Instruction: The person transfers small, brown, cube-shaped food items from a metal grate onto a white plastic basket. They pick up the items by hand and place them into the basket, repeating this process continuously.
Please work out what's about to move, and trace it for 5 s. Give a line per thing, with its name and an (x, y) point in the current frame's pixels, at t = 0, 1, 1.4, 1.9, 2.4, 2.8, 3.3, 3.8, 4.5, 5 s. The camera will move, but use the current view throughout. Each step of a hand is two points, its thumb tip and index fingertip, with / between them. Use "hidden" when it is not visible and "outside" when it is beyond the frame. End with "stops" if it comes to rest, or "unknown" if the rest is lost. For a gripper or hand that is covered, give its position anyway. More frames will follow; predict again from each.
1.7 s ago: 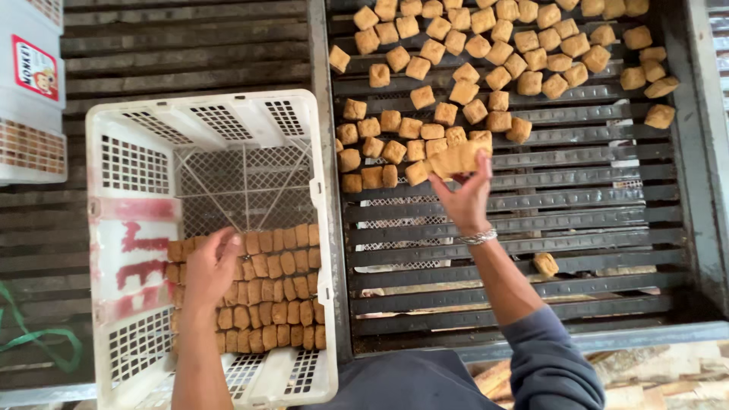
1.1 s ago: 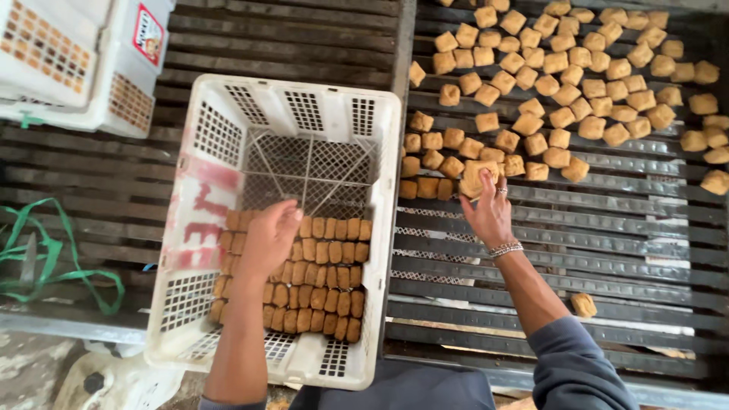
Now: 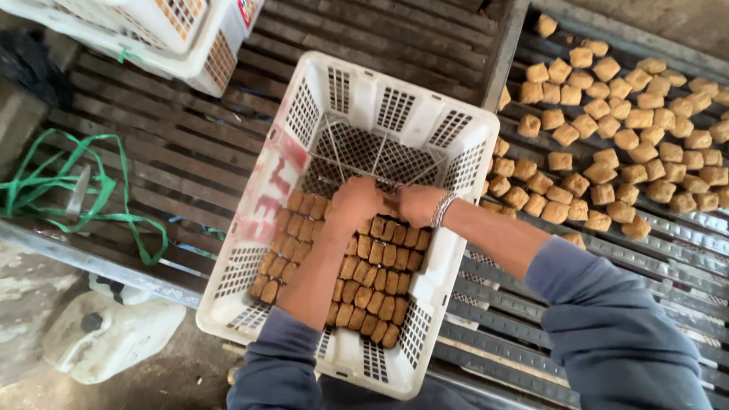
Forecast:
bunch of fried tofu cubes: hidden (659, 232) (654, 202) (642, 212) (649, 185) (621, 198) (605, 241) (623, 238) (325, 168) (329, 187)
left hand: (379, 195)/(368, 192) (379, 210)/(367, 199) (380, 210)/(365, 196) (381, 212)/(368, 198) (385, 213)/(369, 200) (385, 212)/(372, 198) (384, 214)/(369, 200) (385, 215)/(369, 197) (309, 146)/(305, 139) (325, 158)/(321, 164)
right hand: (411, 218)/(391, 201) (642, 244)/(676, 215) (632, 209)/(661, 199) (613, 216)/(652, 200) (614, 199)/(658, 185) (585, 214)/(630, 194) (581, 254)/(612, 237) (587, 245)/(655, 235) (343, 197)/(322, 142) (346, 199)/(337, 191)

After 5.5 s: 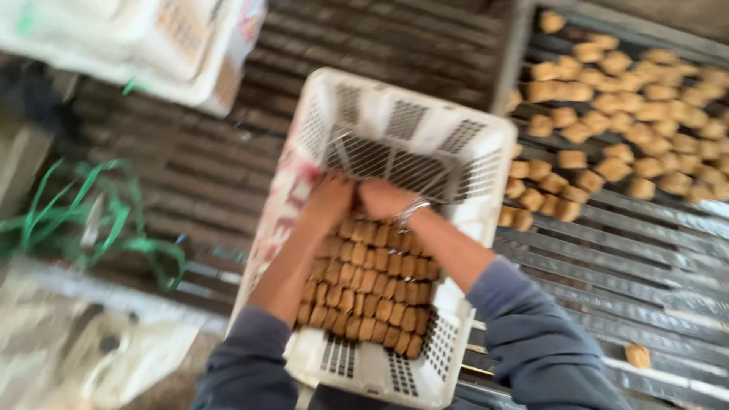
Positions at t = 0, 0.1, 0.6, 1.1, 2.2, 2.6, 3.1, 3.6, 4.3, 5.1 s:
bunch of fried tofu cubes: hidden hidden hidden (507, 194) (619, 275) (640, 247) (583, 252) (587, 264) (522, 255) (513, 223)
left hand: (348, 191)/(351, 183) (342, 201)/(340, 202) (353, 204)/(351, 181) (287, 226)/(289, 215) (264, 230)/(268, 220) (267, 234)/(272, 223) (269, 233)/(276, 222) (273, 228)/(278, 220) (277, 225)/(282, 219) (283, 227)/(284, 219)
right hand: (353, 212)/(362, 204) (353, 213)/(368, 205) (505, 110)/(498, 94) (507, 198)/(512, 177) (621, 296)/(638, 282) (627, 254)/(658, 250) (581, 268)/(600, 246) (569, 277)/(599, 254) (510, 277)/(530, 252) (495, 243)/(529, 216)

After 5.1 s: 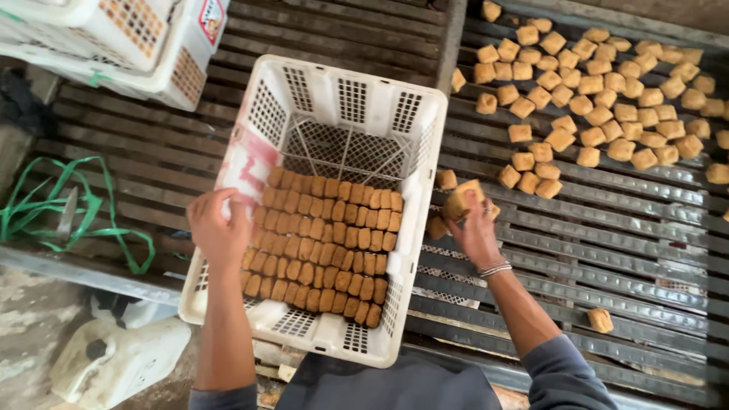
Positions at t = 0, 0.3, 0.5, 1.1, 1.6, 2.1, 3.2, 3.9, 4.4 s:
bunch of fried tofu cubes: (462, 200) (483, 142) (383, 135) (369, 175) (364, 185) stops
bunch of fried tofu cubes: hidden hidden hidden hidden hidden (488, 254) (445, 175) (582, 146) (568, 134)
left hand: (233, 201)/(234, 194) (250, 186)/(248, 177) (306, 162)/(306, 153) (341, 166)/(337, 171) (352, 173)/(338, 173) (344, 175)/(332, 165) stops
right hand: (449, 221)/(473, 191) (452, 170)/(507, 129) (387, 163)/(380, 118) (379, 171)/(355, 149) (430, 162)/(421, 155) (483, 267)/(491, 248) (436, 190)/(450, 170) (558, 157)/(599, 139) (538, 157)/(579, 128)

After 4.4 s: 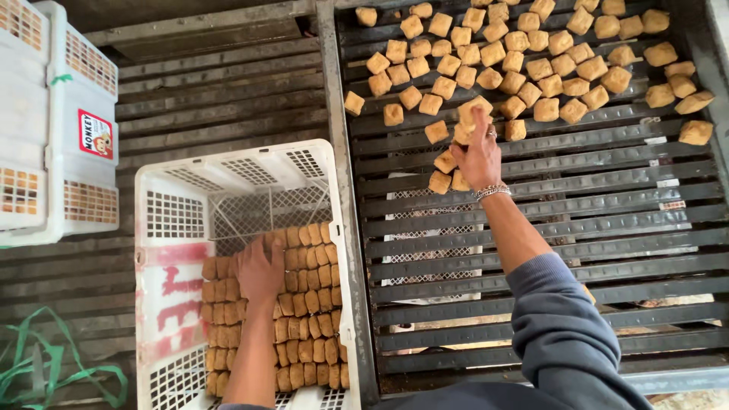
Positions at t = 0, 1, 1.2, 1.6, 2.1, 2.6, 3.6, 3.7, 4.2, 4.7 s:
bunch of fried tofu cubes: (472, 117) (437, 101) (354, 89) (176, 247) (214, 258) (224, 250) (236, 237) hidden hidden hidden
pile of fried tofu cubes: (518, 57) (518, 57) (518, 57) (518, 57) (518, 57) (518, 57) (518, 57) (518, 57) (518, 57) (481, 59)
left hand: (276, 243)/(262, 235) (264, 255)/(244, 245) (227, 258)/(218, 251) (136, 298)/(138, 285) (185, 232)/(194, 244) (226, 245)/(217, 238) (214, 216)/(216, 208) (237, 199)/(239, 188) (375, 130)/(373, 123) (398, 55)/(384, 46)
right hand: (454, 148)/(479, 109) (417, 124)/(454, 81) (345, 126)/(383, 60) (201, 270)/(159, 218) (241, 250)/(242, 244) (217, 251)/(222, 247) (234, 209)/(232, 190) (284, 171)/(281, 156) (537, 108)/(540, 99) (553, 2)/outside

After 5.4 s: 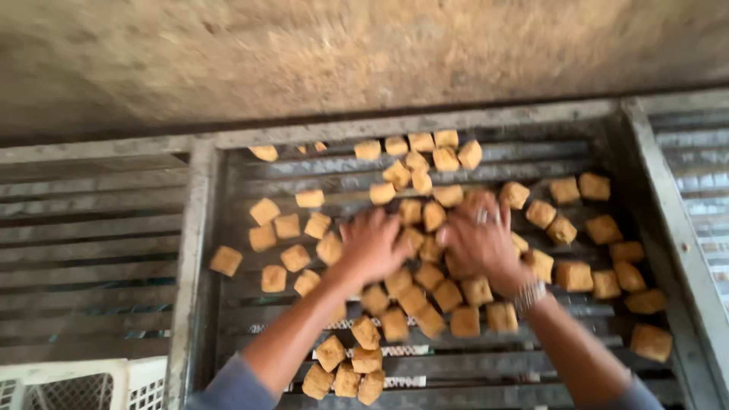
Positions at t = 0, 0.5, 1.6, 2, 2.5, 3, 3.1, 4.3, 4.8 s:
pile of fried tofu cubes: (421, 251) (405, 315) (386, 290) (397, 300) (405, 305) (378, 321) (372, 331) (442, 385) outside
left hand: (416, 243)/(398, 215) (281, 163)/(249, 161) (362, 158)/(346, 141) (398, 215)/(393, 202) (357, 282)/(357, 277) (341, 232)/(327, 205) (344, 252)/(337, 224) unknown
right hand: (446, 237)/(449, 221) (457, 148)/(480, 133) (391, 168)/(399, 148) (397, 231)/(400, 203) (427, 291)/(427, 274) (342, 297)/(356, 239) (346, 319)/(357, 272) (454, 345)/(466, 311) (574, 228)/(602, 195)

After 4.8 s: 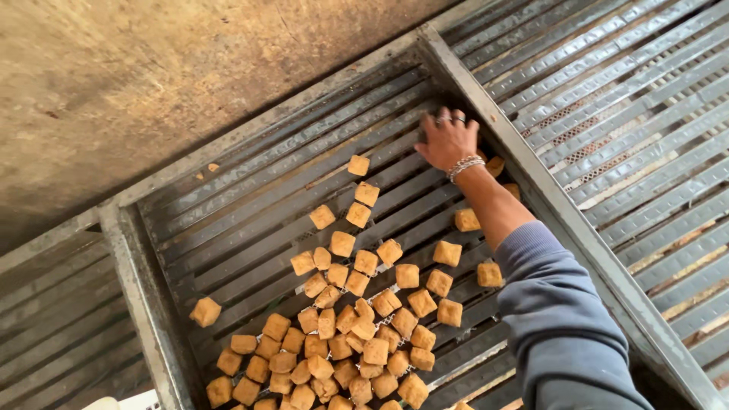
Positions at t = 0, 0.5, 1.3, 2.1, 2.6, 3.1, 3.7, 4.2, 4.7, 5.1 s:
pile of fried tofu cubes: (342, 330) (342, 330) (336, 331) (324, 336) stops
bunch of fried tofu cubes: hidden hidden hidden (525, 264) (511, 334) (468, 350) (469, 332) (445, 313) (391, 331) (368, 340)
right hand: (415, 149)/(425, 115) (409, 309)/(406, 269) (329, 216)/(341, 189) (519, 267)/(526, 250) (503, 342)/(517, 329) (455, 357)/(476, 352) (451, 336)/(471, 330) (432, 335)/(452, 315) (380, 364)/(394, 320) (369, 368)/(373, 321)

